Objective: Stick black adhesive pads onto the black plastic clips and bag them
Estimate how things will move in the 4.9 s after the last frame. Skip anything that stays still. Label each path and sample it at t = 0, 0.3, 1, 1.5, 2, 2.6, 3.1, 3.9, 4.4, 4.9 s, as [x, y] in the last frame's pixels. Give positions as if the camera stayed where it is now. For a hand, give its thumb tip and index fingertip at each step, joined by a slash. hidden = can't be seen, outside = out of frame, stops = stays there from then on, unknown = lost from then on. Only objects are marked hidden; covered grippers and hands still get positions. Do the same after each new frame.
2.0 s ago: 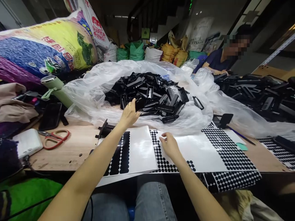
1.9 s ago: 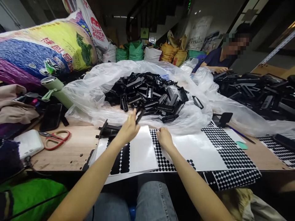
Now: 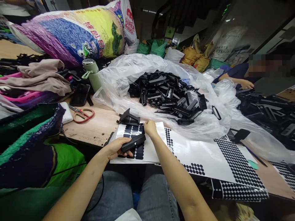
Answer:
black plastic clip: [134, 143] [136, 146] [141, 153] [142, 154] [146, 140] [148, 138] [153, 138] [149, 150] [148, 153] [130, 152]
left hand: [133, 138]/[133, 143] [134, 139]/[136, 146] [147, 145]/[148, 151] [147, 145]/[149, 153] [146, 137]/[148, 140] [150, 137]/[150, 136] [154, 134]/[156, 134] [152, 143]/[156, 149] [152, 146]/[155, 152] [134, 146]/[136, 149]

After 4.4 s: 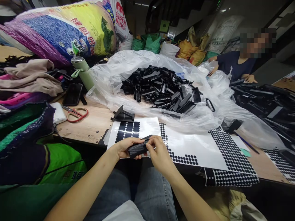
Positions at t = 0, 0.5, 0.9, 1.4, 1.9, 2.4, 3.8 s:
black plastic clip: [140, 147] [122, 147] [118, 145] [118, 144] [122, 149] [123, 151] hidden
oblong black adhesive pad: hidden hidden [136, 124] [132, 126] [131, 141] hidden hidden
left hand: [144, 141]/[147, 146] [126, 141]/[129, 145] [121, 140]/[124, 141] [119, 137]/[124, 142] [125, 142]/[130, 147] [126, 144]/[133, 147] unknown
right hand: [149, 144]/[148, 148] [137, 123]/[140, 122] [137, 123]/[139, 123] [134, 124]/[134, 127] [135, 143]/[139, 146] [137, 145]/[140, 148] [146, 151]/[151, 144]

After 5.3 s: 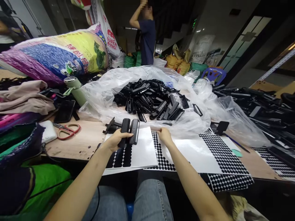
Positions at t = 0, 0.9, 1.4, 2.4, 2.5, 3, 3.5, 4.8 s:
black plastic clip: [124, 132] [131, 147] [132, 148] [125, 153] [122, 150] [122, 151] [117, 153] [124, 155]
left hand: [134, 134]/[134, 130] [131, 158]/[133, 152] [131, 160]/[136, 152] [119, 156]/[124, 143] [119, 157]/[119, 145] [121, 158]/[118, 148] [122, 156]/[120, 147] [128, 161]/[125, 150]
right hand: [159, 132]/[157, 132] [139, 149]/[138, 153] [138, 150]/[141, 149] [134, 146]/[135, 145] [134, 140]/[133, 142] [131, 136]/[130, 136] [121, 150]/[123, 155] [127, 153]/[127, 158]

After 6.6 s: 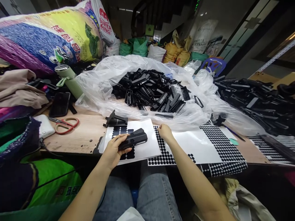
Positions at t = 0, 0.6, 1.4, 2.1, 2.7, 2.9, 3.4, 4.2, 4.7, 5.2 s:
black plastic clip: [134, 141] [132, 142] [111, 147] [106, 148] [110, 151] [110, 151] [112, 151] [97, 126] [93, 142] [93, 142]
black plastic clip: [134, 133] hidden hidden hidden hidden hidden hidden hidden [178, 186] [175, 168]
left hand: [127, 136]/[129, 135] [128, 137]/[132, 135] [100, 145]/[105, 142] [95, 144]/[101, 142] [101, 147]/[107, 145] [101, 147]/[107, 145] [101, 147]/[108, 144] [99, 136]/[100, 130] [174, 181]/[178, 182] [170, 166]/[172, 166]
right hand: [159, 128]/[159, 129] [143, 137]/[143, 141] [130, 130]/[132, 128] [113, 138]/[115, 141] [109, 150]/[111, 155] [109, 151]/[111, 156] [111, 151]/[111, 156] [172, 136]/[172, 137] [189, 160]/[189, 150] [186, 140]/[183, 138]

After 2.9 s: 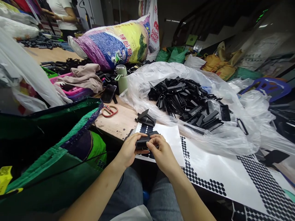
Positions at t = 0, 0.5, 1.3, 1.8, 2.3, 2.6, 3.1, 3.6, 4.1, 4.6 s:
black plastic clip: [143, 142] [144, 143] [133, 117] [126, 130] stops
black plastic clip: hidden hidden hidden [206, 205] [205, 186] [191, 161] [186, 160] [178, 158] [148, 143] [145, 144]
left hand: [142, 136]/[146, 136] [143, 136]/[147, 136] [138, 126]/[139, 122] [202, 198]/[206, 202] [201, 181]/[201, 182] [186, 153]/[188, 153] [182, 154]/[187, 153] [173, 152]/[177, 151] [144, 140]/[146, 137] [140, 141]/[144, 138]
right hand: [149, 141]/[149, 147] [150, 142]/[149, 146] [204, 151]/[203, 153] [220, 186]/[221, 174] [219, 162]/[215, 158] [216, 166]/[216, 168] [198, 160]/[197, 164] [186, 153]/[185, 155] [158, 132]/[159, 132] [159, 131]/[158, 134]

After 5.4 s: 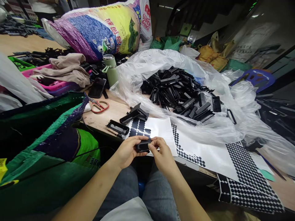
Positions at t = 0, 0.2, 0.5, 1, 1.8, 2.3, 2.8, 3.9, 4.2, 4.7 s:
black plastic clip: [130, 116] [130, 116] [130, 116] [130, 116] [133, 115] [136, 118] hidden hidden hidden hidden
black plastic clip: [118, 128] [118, 128] [118, 128] [118, 128] [118, 128] [111, 125] hidden hidden hidden hidden
black plastic clip: [144, 145] [143, 146] [144, 147] outside hidden hidden hidden hidden hidden hidden
bunch of black plastic clips: hidden hidden hidden hidden hidden hidden hidden [172, 103] [162, 124] [157, 140]
left hand: [142, 142]/[147, 138] [141, 142]/[147, 138] [142, 143]/[149, 140] [31, 146]/outside [128, 123]/[135, 114] [130, 123]/[136, 115] [95, 99]/[54, 69] [170, 106]/[166, 100] [163, 133]/[159, 122] [159, 133]/[158, 136]
right hand: [151, 143]/[150, 148] [150, 144]/[150, 149] [151, 146]/[150, 150] [163, 146]/[167, 142] [165, 155]/[166, 153] [170, 161]/[170, 160] [174, 162]/[172, 162] [188, 142]/[187, 143] [183, 143]/[184, 146] [172, 136]/[171, 141]

